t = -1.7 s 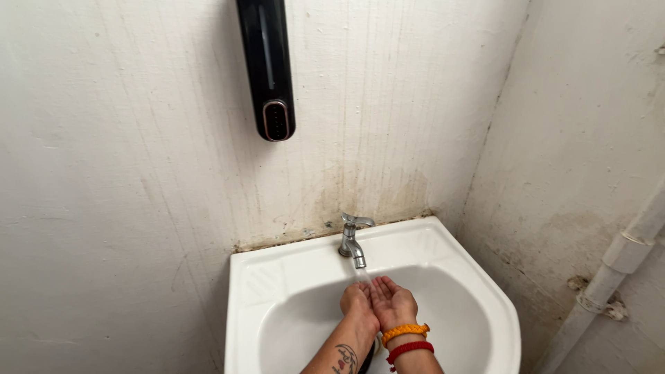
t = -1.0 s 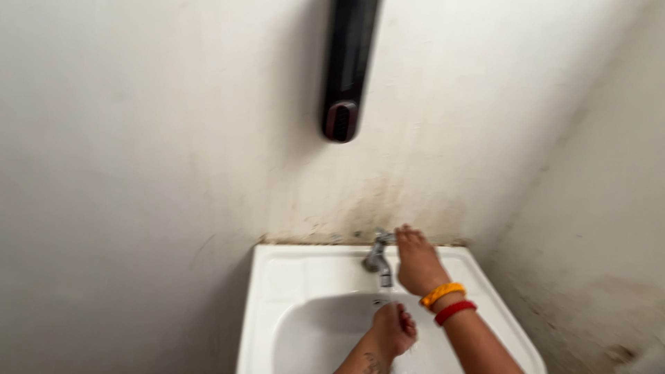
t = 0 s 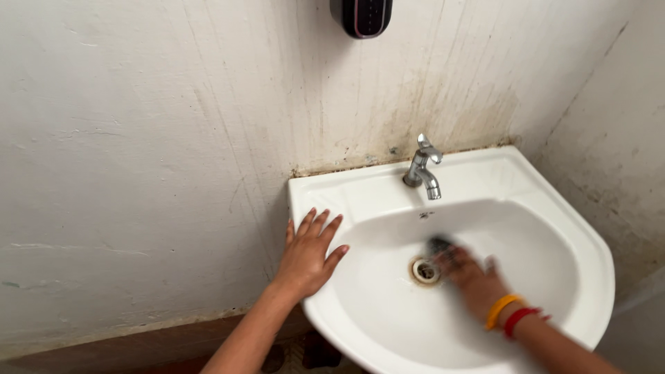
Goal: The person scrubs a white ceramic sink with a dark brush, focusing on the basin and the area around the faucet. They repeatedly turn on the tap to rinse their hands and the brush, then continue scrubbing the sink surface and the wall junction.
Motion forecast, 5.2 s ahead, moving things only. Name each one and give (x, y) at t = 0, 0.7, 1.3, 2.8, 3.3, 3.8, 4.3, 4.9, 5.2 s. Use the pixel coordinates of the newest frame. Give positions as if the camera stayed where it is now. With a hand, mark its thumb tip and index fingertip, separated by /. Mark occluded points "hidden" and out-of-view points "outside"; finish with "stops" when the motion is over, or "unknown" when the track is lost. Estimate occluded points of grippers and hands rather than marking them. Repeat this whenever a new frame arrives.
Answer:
black scrub brush with blue and white bristles: (448, 257) (463, 282) (454, 295) (473, 314) (376, 306) (495, 321) (320, 262) (321, 212) (388, 202)
left hand: (346, 247)/(337, 217) (331, 245)/(323, 218) (334, 244)/(327, 222) (330, 239)/(324, 214) (316, 249)/(289, 217) (310, 243)/(287, 234) (275, 253)/(277, 243) (291, 230)/(291, 227) (312, 207)/(282, 187)
right hand: (466, 293)/(442, 258) (456, 305)/(452, 274) (455, 323)/(436, 290) (447, 333)/(436, 304) (341, 309)/(356, 304) (452, 340)/(459, 312) (289, 280)/(288, 244) (292, 224)/(304, 195) (365, 214)/(376, 184)

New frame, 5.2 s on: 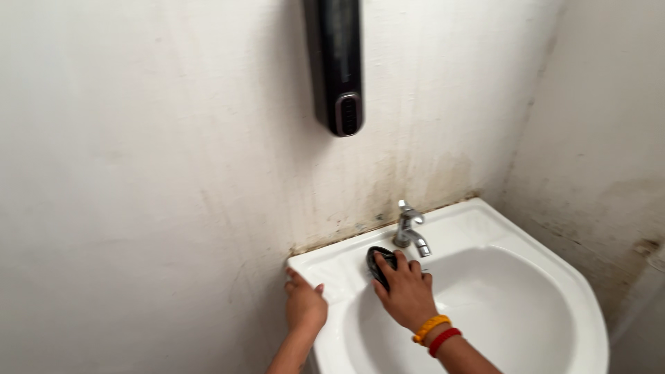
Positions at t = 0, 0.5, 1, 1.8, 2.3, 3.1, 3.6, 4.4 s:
black scrub brush with blue and white bristles: (386, 269) (448, 285) (462, 209) (484, 234) (517, 298) (374, 356) (377, 257) (344, 280)
right hand: (374, 285)/(377, 255) (458, 306)/(429, 282) (447, 209)/(460, 206) (477, 253)/(481, 228) (522, 329)/(516, 292) (372, 364)/(371, 344) (367, 283)/(367, 251) (356, 295)/(342, 272)

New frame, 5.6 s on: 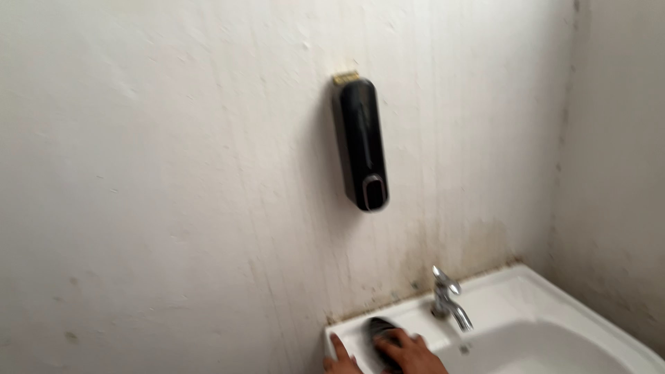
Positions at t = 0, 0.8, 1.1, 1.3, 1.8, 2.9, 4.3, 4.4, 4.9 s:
black scrub brush with blue and white bristles: (388, 342) (405, 342) (386, 358) (404, 360) (393, 353) (517, 357) (519, 311) (536, 304) (517, 351)
left hand: (347, 351)/(324, 332) (354, 373)/(331, 351) outside/(330, 355) outside/(334, 351) outside/(322, 349) outside/(324, 353) (351, 369)/(332, 347) (351, 367)/(331, 345) outside/(326, 347)
right hand: (392, 370)/(383, 333) (398, 369)/(395, 337) outside/(383, 351) outside/(389, 352) outside/(384, 350) (526, 370)/(509, 347) (523, 330)/(513, 306) (529, 320)/(525, 289) (500, 364)/(549, 345)

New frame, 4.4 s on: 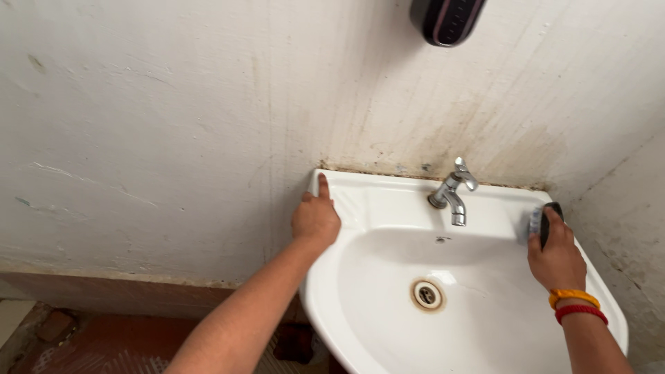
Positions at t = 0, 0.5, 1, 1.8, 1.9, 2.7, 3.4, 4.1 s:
black scrub brush with blue and white bristles: (548, 225) (430, 226) (396, 247) (370, 227) (391, 235) (411, 229) (407, 228) (388, 223)
left hand: (330, 201)/(318, 174) (319, 213)/(313, 174) (323, 215)/(316, 174) (321, 218)/(315, 176) (321, 215)/(316, 174) (332, 202)/(318, 175) stops
right hand: (528, 235)/(547, 208) (469, 255)/(526, 261) (429, 266)/(445, 269) (430, 244)/(438, 250) (443, 251)/(454, 258) (458, 242)/(471, 253) (452, 235)/(469, 254) (433, 240)/(489, 236)

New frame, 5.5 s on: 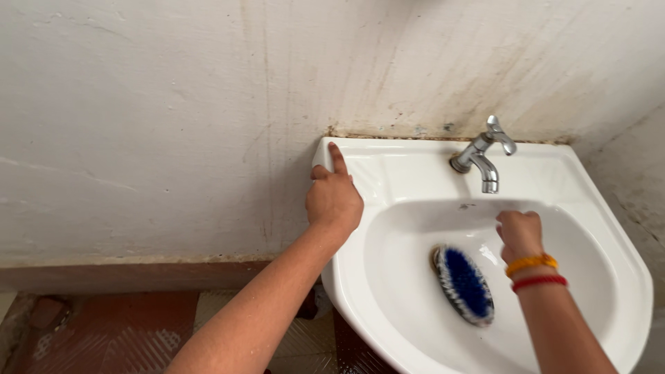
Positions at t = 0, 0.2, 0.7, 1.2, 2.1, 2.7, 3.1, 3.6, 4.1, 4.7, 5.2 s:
black scrub brush with blue and white bristles: (463, 285) (463, 285) (463, 285) (446, 269) (428, 306) (393, 341) (477, 315) (510, 281) (424, 274) (411, 282) (398, 290)
left hand: (348, 176)/(328, 145) (347, 175)/(327, 144) (348, 175)/(328, 144) (347, 175)/(327, 143) (351, 178)/(331, 143) (348, 176)/(328, 141) (351, 175)/(329, 141) (353, 177)/(333, 145) (345, 176)/(326, 140) (349, 185)/(330, 143) (345, 190)/(327, 144)
right hand: (496, 218)/(505, 218) (465, 246)/(495, 229) (477, 263)/(482, 243) (445, 273)/(441, 231) (459, 305)/(465, 282) (415, 303)/(421, 268) (429, 294)/(427, 262) (503, 274)/(498, 246) (441, 260)/(450, 227) (447, 277)/(448, 243) (445, 293)/(442, 254)

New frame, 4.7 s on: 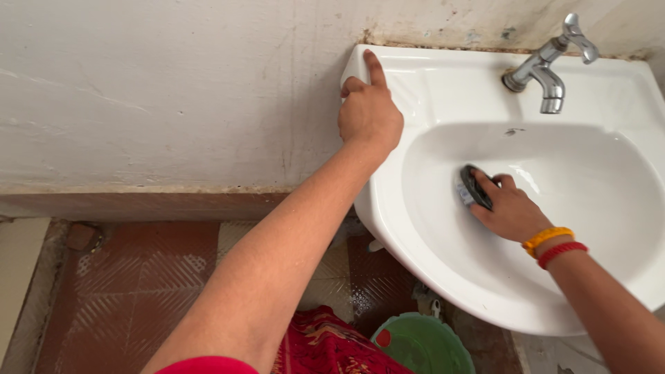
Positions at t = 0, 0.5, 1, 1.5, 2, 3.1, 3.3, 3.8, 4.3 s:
black scrub brush with blue and white bristles: (478, 191) (475, 204) (473, 192) (474, 203) (464, 194) (496, 192) (499, 195) (467, 196) (472, 198)
left hand: (380, 104)/(360, 51) (375, 109)/(357, 53) (376, 95)/(356, 41) (378, 90)/(356, 46) (382, 97)/(357, 54) (380, 92)/(356, 51) (380, 93)/(357, 51) (375, 105)/(355, 51) (377, 98)/(354, 51)
right hand: (478, 211)/(481, 177) (473, 227)/(473, 188) (473, 216)/(468, 176) (477, 224)/(471, 184) (467, 216)/(464, 178) (476, 208)/(490, 175) (477, 206)/(496, 179) (463, 208)/(472, 173) (470, 210)/(476, 172)

